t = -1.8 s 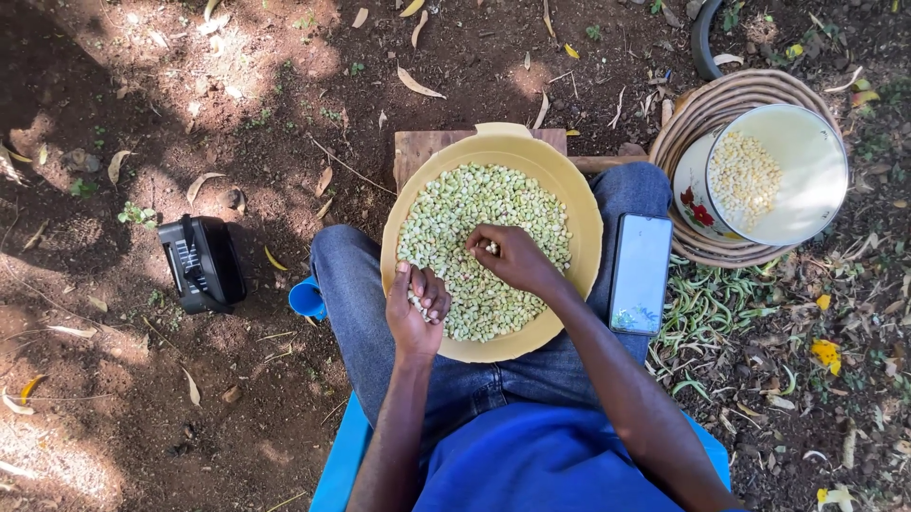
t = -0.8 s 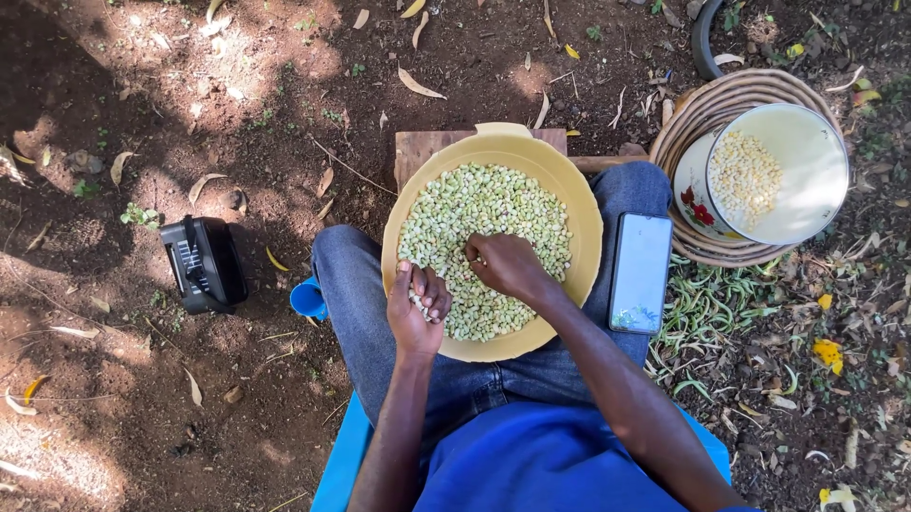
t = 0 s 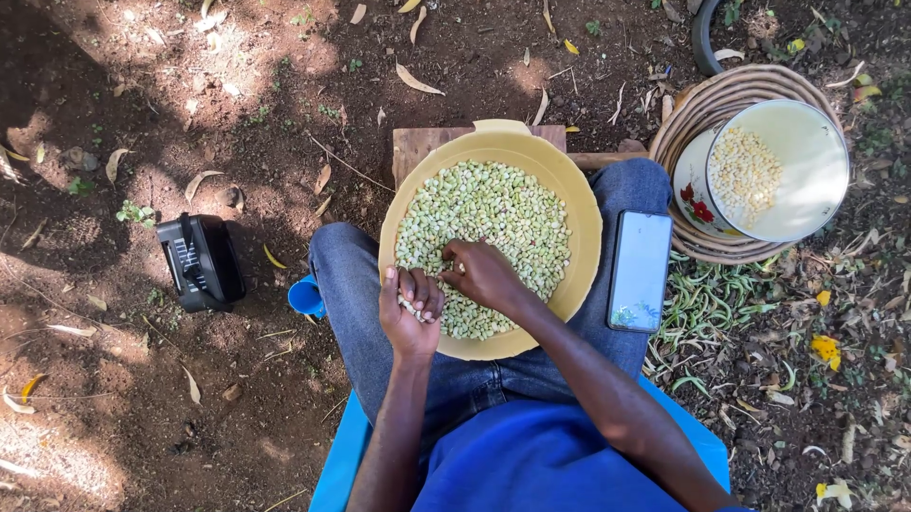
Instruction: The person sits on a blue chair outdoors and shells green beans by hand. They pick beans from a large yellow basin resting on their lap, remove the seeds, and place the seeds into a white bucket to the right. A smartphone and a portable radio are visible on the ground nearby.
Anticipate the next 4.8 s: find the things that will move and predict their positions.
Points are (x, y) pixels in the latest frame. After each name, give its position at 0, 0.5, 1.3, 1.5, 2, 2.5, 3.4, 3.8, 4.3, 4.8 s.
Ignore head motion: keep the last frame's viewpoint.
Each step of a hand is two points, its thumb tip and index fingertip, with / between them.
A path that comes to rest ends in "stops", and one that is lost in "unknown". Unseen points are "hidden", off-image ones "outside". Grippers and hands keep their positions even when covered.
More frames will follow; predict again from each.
handful of pale bean seeds: (413, 307) (413, 307) (415, 305) (418, 295) (444, 297) (432, 299) (420, 309) stops
left hand: (389, 268)/(406, 299) (390, 267)/(408, 298) (392, 267)/(409, 297) (393, 259)/(418, 278) (420, 269)/(430, 250) (415, 262)/(431, 284) (396, 277)/(415, 297) stops
right hand: (444, 275)/(443, 259) (454, 264)/(453, 261) (458, 265)/(455, 258) (470, 263)/(464, 251) (428, 299)/(411, 290) (526, 242)/(545, 206) (482, 306)/(495, 255) (474, 229)/(457, 209) (464, 235)/(465, 223) (461, 249)/(453, 240)

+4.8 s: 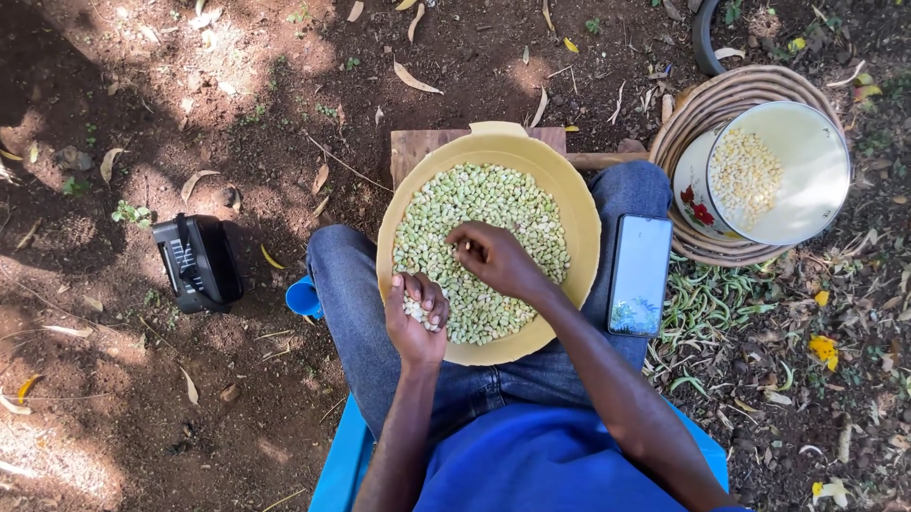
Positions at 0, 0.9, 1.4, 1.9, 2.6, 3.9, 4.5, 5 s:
right hand: (459, 254)/(451, 244) (440, 245)/(428, 229) (450, 228)/(442, 227) (438, 246)/(437, 239) (450, 246)/(445, 240) (482, 282)/(478, 272) stops

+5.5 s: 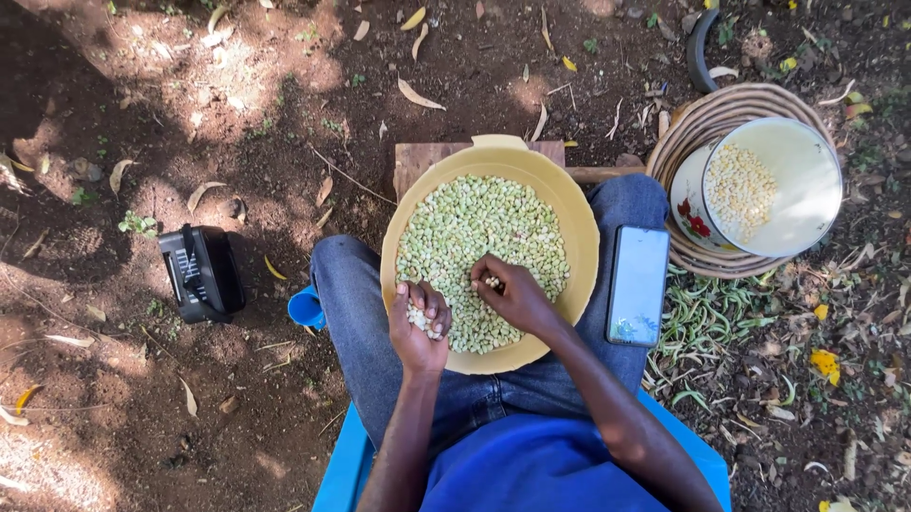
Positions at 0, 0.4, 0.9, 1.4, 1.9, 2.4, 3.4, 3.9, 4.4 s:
handful of pale bean seeds: (421, 320) (424, 320) (425, 319) (423, 320) (424, 320) (440, 313) (433, 320) (425, 322) (425, 323)
left hand: (401, 286)/(418, 305) (402, 285)/(419, 306) (403, 284)/(419, 305) (401, 285)/(419, 305) (401, 285)/(418, 306) (419, 272)/(443, 290) (422, 278)/(435, 304) (409, 283)/(423, 306) (406, 285)/(419, 307)
right hand: (477, 280)/(474, 276) (475, 287)/(464, 276) (479, 286)/(477, 281) (481, 284)/(474, 279) (484, 291)/(483, 287) (468, 283)/(451, 264) (468, 216)/(465, 189) (481, 308)/(475, 304) (479, 305)/(457, 280)

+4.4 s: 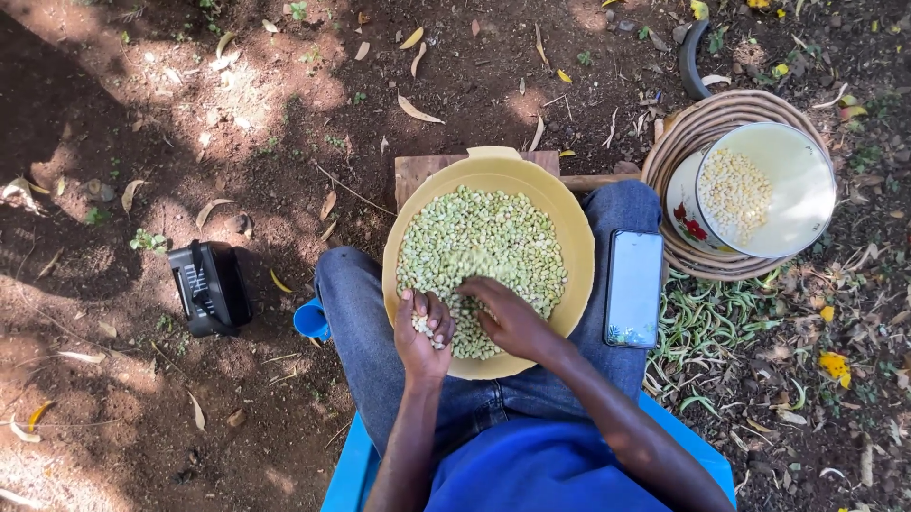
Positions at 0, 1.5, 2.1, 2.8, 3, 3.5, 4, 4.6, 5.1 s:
right hand: (478, 309)/(456, 285) (463, 269)/(461, 262) (481, 248)/(470, 242) (470, 264)/(471, 259) (489, 251)/(488, 242) (500, 237)/(499, 224) (506, 233)/(510, 232) (511, 240)/(512, 228) (505, 240)/(515, 239)

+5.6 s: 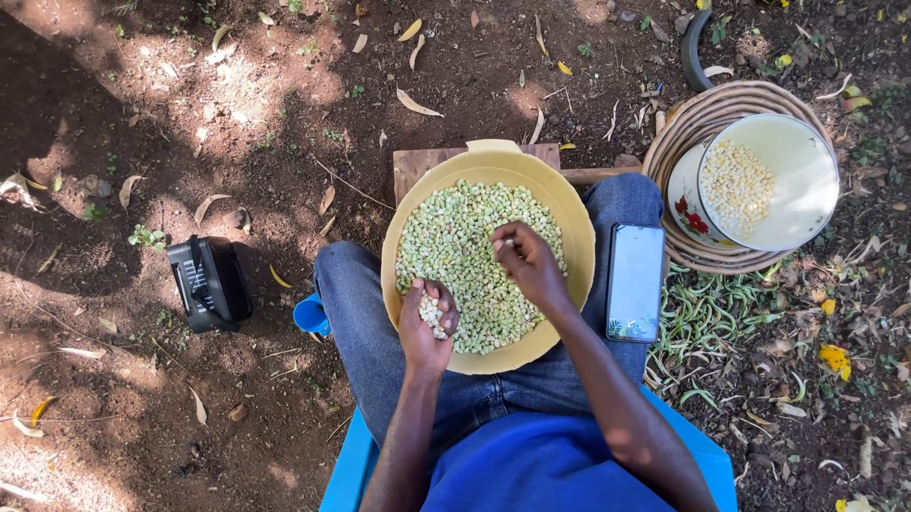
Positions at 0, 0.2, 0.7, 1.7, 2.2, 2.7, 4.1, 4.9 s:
handful of pale bean seeds: (431, 314) (445, 308) (429, 307) (468, 313) (478, 325) (487, 336) hidden hidden
left hand: (417, 281)/(431, 295) (424, 281)/(435, 293) (404, 276)/(424, 292) (439, 313)/(470, 286) (454, 312)/(458, 301) (482, 330)/(489, 314) (473, 252)/(420, 217) (455, 288)/(455, 268)
right hand: (502, 245)/(497, 240) (457, 280)/(451, 270) (450, 300)/(440, 283) (469, 284)/(450, 275) (461, 291)/(444, 290) (478, 300)/(468, 309) (511, 279)/(535, 234) (521, 330)/(506, 320)

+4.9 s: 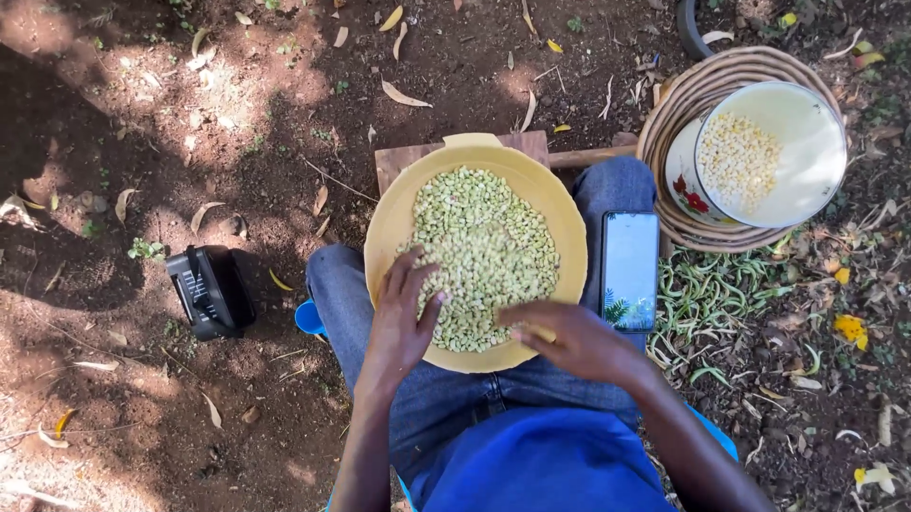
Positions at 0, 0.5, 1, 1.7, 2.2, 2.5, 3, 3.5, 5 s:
left hand: (440, 291)/(440, 270) (442, 286)/(442, 267) (455, 270)/(449, 230) (454, 305)/(455, 296) (457, 260)/(458, 241) (459, 259)/(458, 249) (435, 251)/(442, 241) (435, 263)/(446, 237) (395, 264)/(411, 252)
right hand: (509, 332)/(495, 320) (455, 324)/(445, 301) (492, 248)/(485, 217) (476, 250)/(477, 245) (468, 244)/(466, 233) (468, 246)/(467, 237) (475, 238)/(475, 230) (459, 259)/(452, 249) (457, 223)/(449, 208)

